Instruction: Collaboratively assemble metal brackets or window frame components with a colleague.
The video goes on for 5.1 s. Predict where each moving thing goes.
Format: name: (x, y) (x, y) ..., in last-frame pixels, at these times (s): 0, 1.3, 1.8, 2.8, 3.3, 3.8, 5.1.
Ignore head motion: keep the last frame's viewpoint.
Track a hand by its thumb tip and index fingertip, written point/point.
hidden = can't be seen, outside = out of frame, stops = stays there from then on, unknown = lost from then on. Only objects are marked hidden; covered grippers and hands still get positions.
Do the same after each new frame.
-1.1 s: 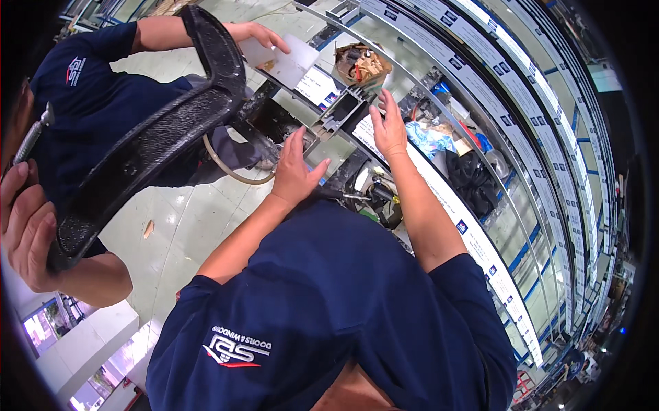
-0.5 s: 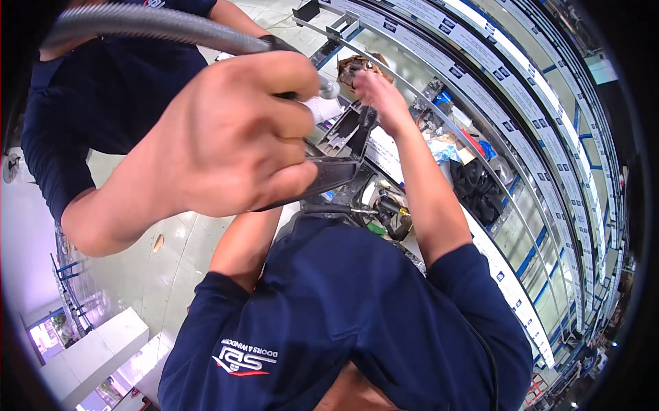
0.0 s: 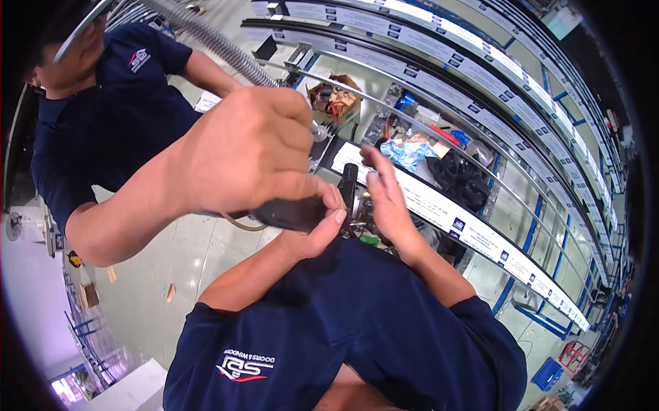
large black C-clamp with steel screw: (288, 211) (354, 68) (317, 87) (307, 136) (305, 128) (307, 131) (302, 157)
left hand: (329, 214)/(336, 185) (333, 36)/(323, 27) (319, 61)/(309, 55) (317, 108)/(307, 97) (316, 99)/(304, 84) (321, 103)/(311, 86) (341, 172)/(288, 143)
right hand: (358, 182)/(359, 154) (372, 76)/(372, 78) (339, 89)/(340, 89) (339, 116)/(334, 112) (340, 115)/(334, 107) (343, 115)/(337, 108) (333, 129)/(326, 125)

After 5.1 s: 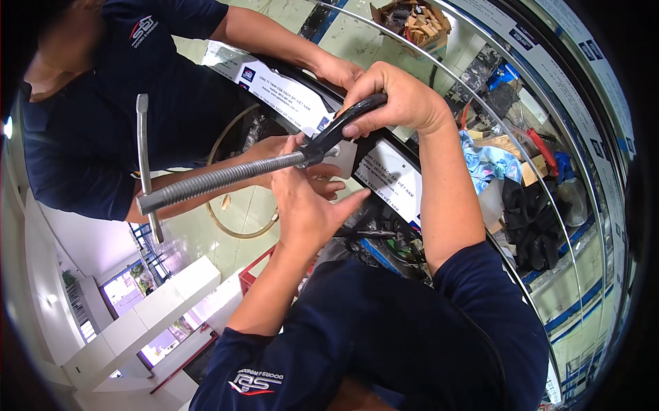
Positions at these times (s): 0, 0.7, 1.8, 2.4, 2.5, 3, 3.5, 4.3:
left hand: (360, 193)/(288, 139) (282, 162)/(244, 132) (249, 168)/(225, 135) (247, 178)/(232, 134) (256, 172)/(229, 138) (261, 169)/(243, 137) (255, 176)/(226, 135) (232, 176)/(206, 132)

